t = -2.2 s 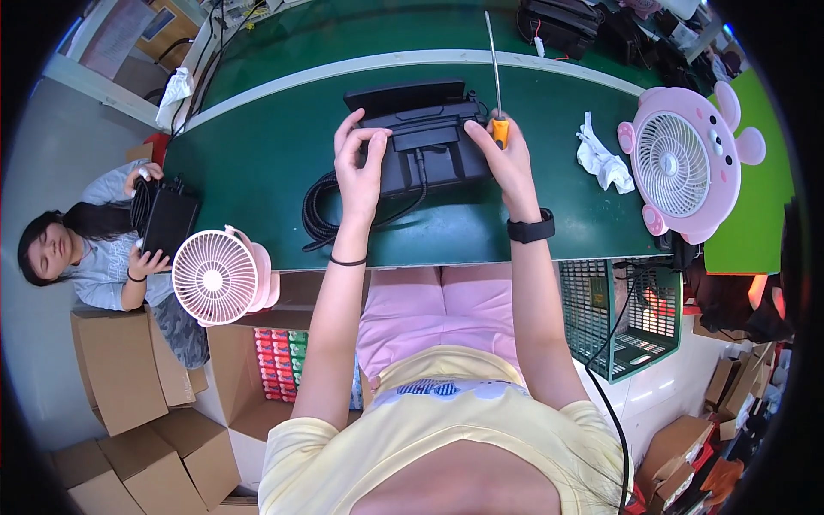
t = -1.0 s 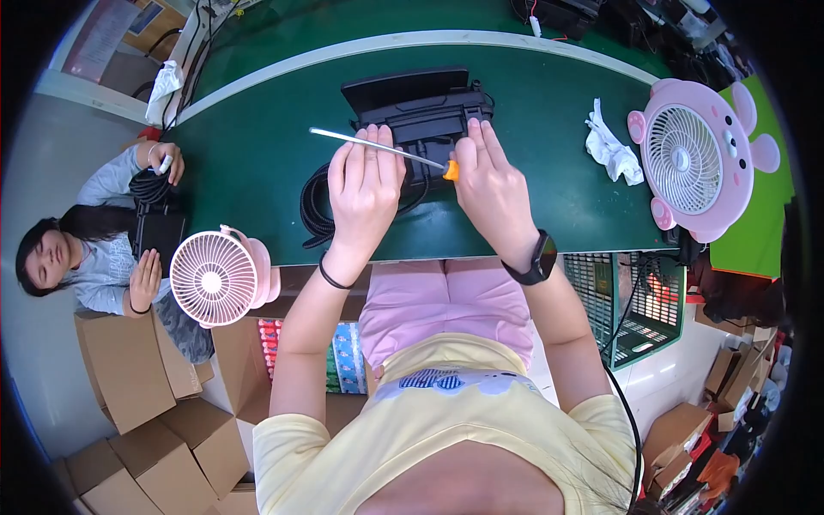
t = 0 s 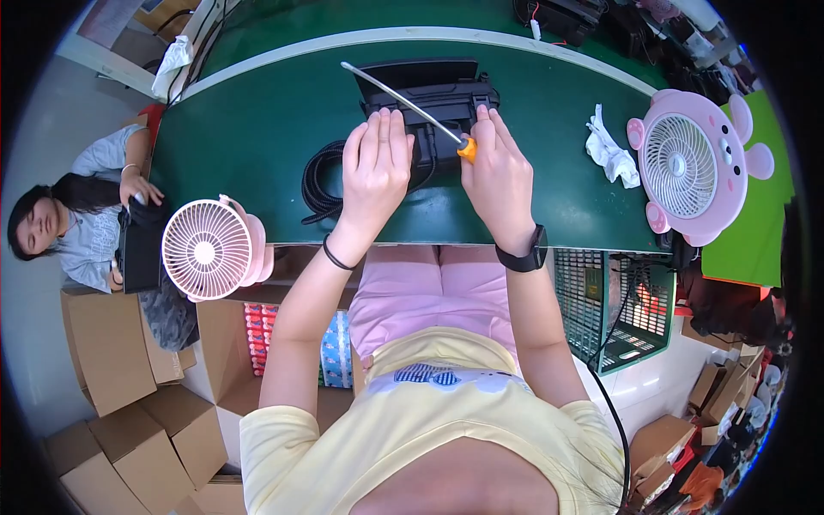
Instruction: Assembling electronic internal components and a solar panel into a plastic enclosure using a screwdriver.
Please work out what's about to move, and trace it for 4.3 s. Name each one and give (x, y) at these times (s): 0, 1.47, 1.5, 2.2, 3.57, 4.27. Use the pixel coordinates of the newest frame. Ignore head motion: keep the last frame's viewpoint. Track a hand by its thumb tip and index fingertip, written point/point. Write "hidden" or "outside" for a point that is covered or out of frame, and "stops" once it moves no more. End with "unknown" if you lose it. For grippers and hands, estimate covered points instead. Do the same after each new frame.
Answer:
orange-handled screwdriver: (447, 131) (486, 182) (486, 182) (480, 185) (475, 183) (470, 186)
left hand: (402, 135)/(394, 114) (406, 66)/(406, 71) stops
right hand: (471, 142)/(476, 126) (500, 218)/(501, 192) (500, 218)/(500, 192) (495, 224)/(486, 199) (496, 241)/(478, 206) (487, 243)/(469, 207)

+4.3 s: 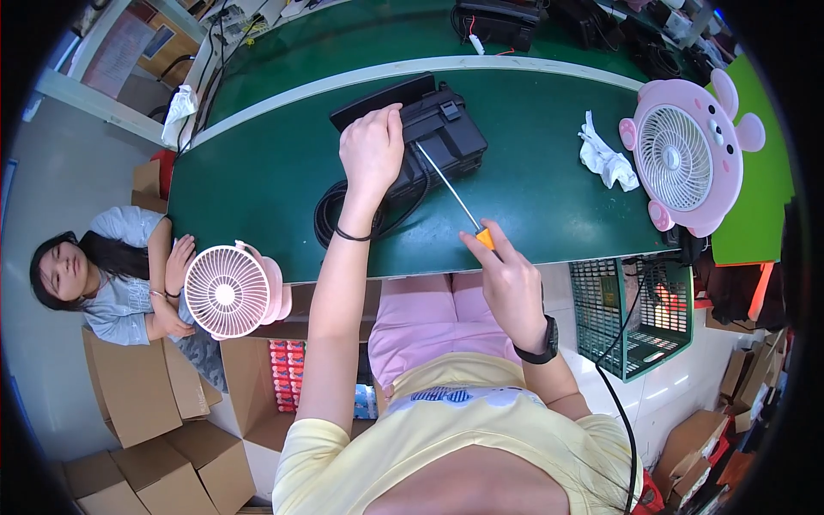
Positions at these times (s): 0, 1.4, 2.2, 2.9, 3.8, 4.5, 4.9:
orange-handled screwdriver: (469, 214) (449, 224) (453, 224) (539, 155) (563, 165) (549, 171) (539, 174)
black enclosure with solar panel: hidden (414, 134) (414, 133) (441, 188) (364, 151) (271, 135) (249, 147)
right hand: (491, 267)/(470, 234) (465, 269)/(442, 242) (479, 255)/(464, 238) (524, 171)/(514, 156) (529, 187)/(527, 185) (516, 200)/(519, 195) (508, 203)/(511, 199)

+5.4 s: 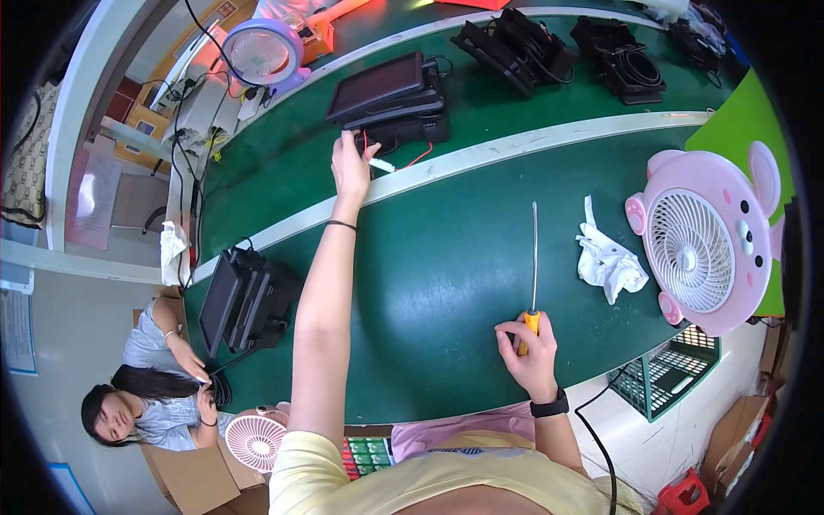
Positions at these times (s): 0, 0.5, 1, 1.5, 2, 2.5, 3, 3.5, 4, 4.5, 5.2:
orange-handled screwdriver: (533, 296) (539, 285) (523, 313) (522, 318) (528, 332) (520, 334) (520, 332) (517, 328) (519, 328) (543, 298) (517, 318)
black enclosure with solar panel: (393, 103) (390, 266) (407, 404) (411, 423) (418, 367) (415, 366) (415, 367) (413, 370) (413, 368) (408, 390) (393, 386)
coiled black cable: hidden hidden hidden (425, 394) (427, 420) (328, 420) (321, 449) stops
left hand: (378, 146)/(356, 130) (368, 259)/(340, 247) (410, 402)/(389, 395) (374, 407)/(380, 398) (437, 400)/(419, 381) (354, 394)/(326, 386) (412, 421)/(420, 418) (391, 376)/(381, 375) (449, 396)/(418, 358) (463, 392)/(461, 370) (462, 371)/(446, 365)
right hand: (502, 334)/(503, 328) (507, 317)/(507, 312) (504, 343)/(493, 326) (504, 350)/(499, 332) (498, 368)/(501, 349) (492, 372)/(498, 350) (493, 371)/(497, 348) (487, 371)/(492, 348) (489, 371)/(494, 349) (511, 321)/(502, 308) (472, 344)/(464, 340)

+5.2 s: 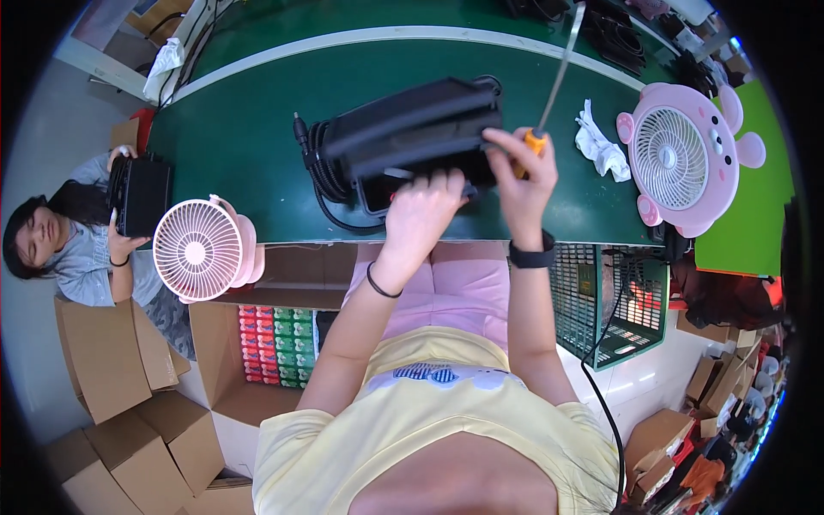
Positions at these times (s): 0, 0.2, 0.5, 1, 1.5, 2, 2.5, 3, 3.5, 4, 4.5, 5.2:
orange-handled screwdriver: (542, 118) (520, 135) (529, 130) (530, 101) (516, 97) (513, 97) (517, 105) (517, 107) (513, 99) (509, 103) (507, 109) (519, 108)
left hand: (455, 203)/(446, 184) (454, 199)/(443, 171) (398, 204)/(382, 181) (399, 187)/(384, 151) (404, 171)/(360, 143) (397, 169)/(367, 142) (398, 188)/(374, 155) (397, 198)/(389, 170) (390, 190)/(378, 149) (385, 175)/(363, 149) (389, 159)/(370, 143) (371, 141)/(355, 122)
right hand: (489, 147)/(491, 127) (478, 166)/(480, 152) (479, 159)/(480, 147) (487, 128)/(487, 111) (486, 123)/(480, 108) (489, 121)/(482, 107) (491, 128)/(484, 113) (490, 132)/(483, 119) (487, 119)/(479, 106) (481, 131)/(475, 119) (481, 139)/(478, 124) (466, 146)/(475, 127)

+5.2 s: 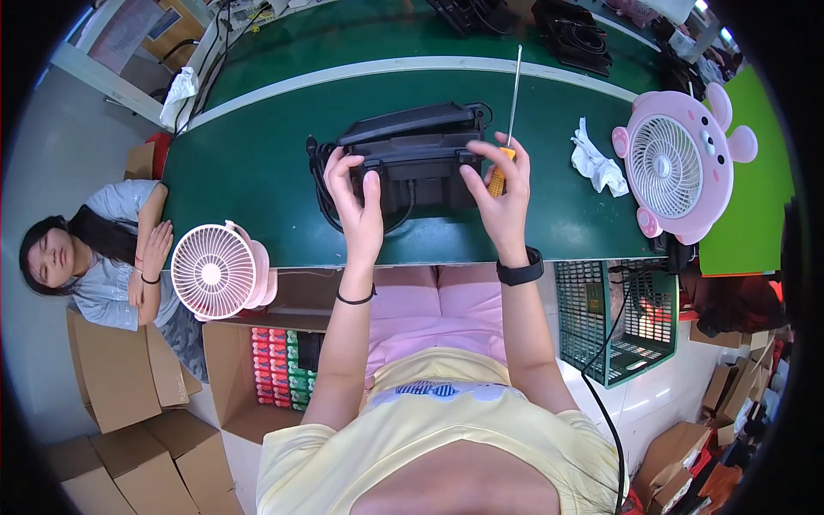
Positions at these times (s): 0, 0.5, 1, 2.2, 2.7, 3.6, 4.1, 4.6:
orange-handled screwdriver: (510, 133) (487, 122) (490, 117) (457, 203) (451, 207) (437, 217) (429, 221) (491, 217)
black enclosure with solar panel: (415, 158) (416, 142) (413, 132) (408, 125) (408, 124) (411, 127) (407, 123) (405, 146)
left hand: (372, 173)/(358, 155) (366, 137)/(342, 120) (374, 135)/(347, 114) (371, 134)/(339, 124) (372, 134)/(339, 124) (374, 139)/(339, 127) (382, 138)/(338, 124) (380, 168)/(334, 127)
right hand: (462, 173)/(469, 154) (456, 142)/(483, 110) (462, 131)/(487, 107) (470, 234)/(466, 209) (459, 236)/(458, 211) (448, 250)/(443, 223) (439, 242)/(432, 210) (489, 257)/(484, 244)

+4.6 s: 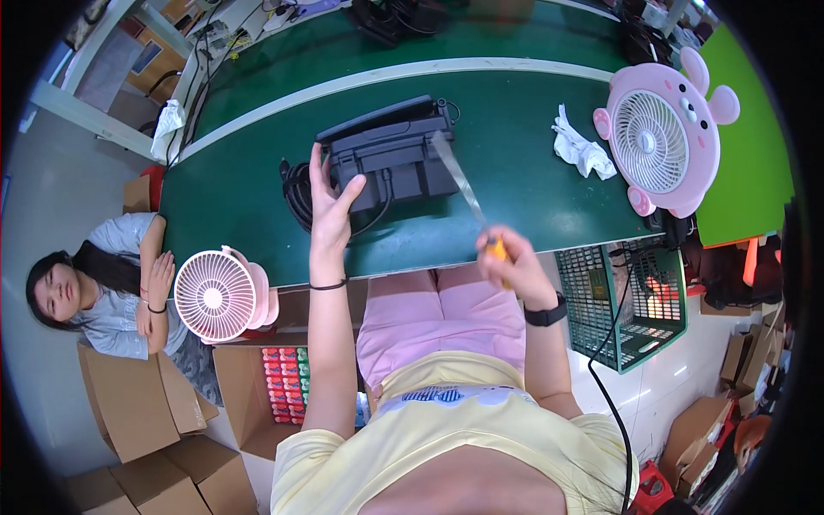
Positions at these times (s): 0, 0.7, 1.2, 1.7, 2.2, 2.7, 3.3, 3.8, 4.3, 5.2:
orange-handled screwdriver: (479, 215) (508, 159) (488, 133) (502, 93) (483, 103) (485, 108) (526, 101) (495, 101) (472, 118) (478, 120)
black enclosure with solar panel: (389, 154) (390, 192) (375, 170) (262, 144) (192, 211) stops
black enclosure with solar panel: (402, 17) (402, 17) (402, 17) (402, 17) (402, 17) (378, 18) (382, 75) (394, 162) (405, 168) (407, 167)
coiled black cable: (299, 193) (299, 193) (299, 193) (240, 218) (143, 263) stops
left hand: (365, 180)/(318, 145) (383, 246)/(367, 214) (372, 218)/(351, 186) (285, 166)/(221, 182) (335, 86)/(320, 74) (330, 46)/(331, 52) (307, 107)/(314, 109) (352, 131)/(346, 111) (439, 220)/(433, 203) (230, 277)/(201, 273)
right hand: (480, 255)/(475, 243) (467, 182)/(487, 168) (448, 156)/(469, 143) (482, 103)/(485, 100) (470, 115)/(472, 111) (469, 121)/(473, 115) (502, 105)/(506, 102) (480, 109)/(481, 109) (460, 146)/(462, 133) (467, 145)/(467, 132)

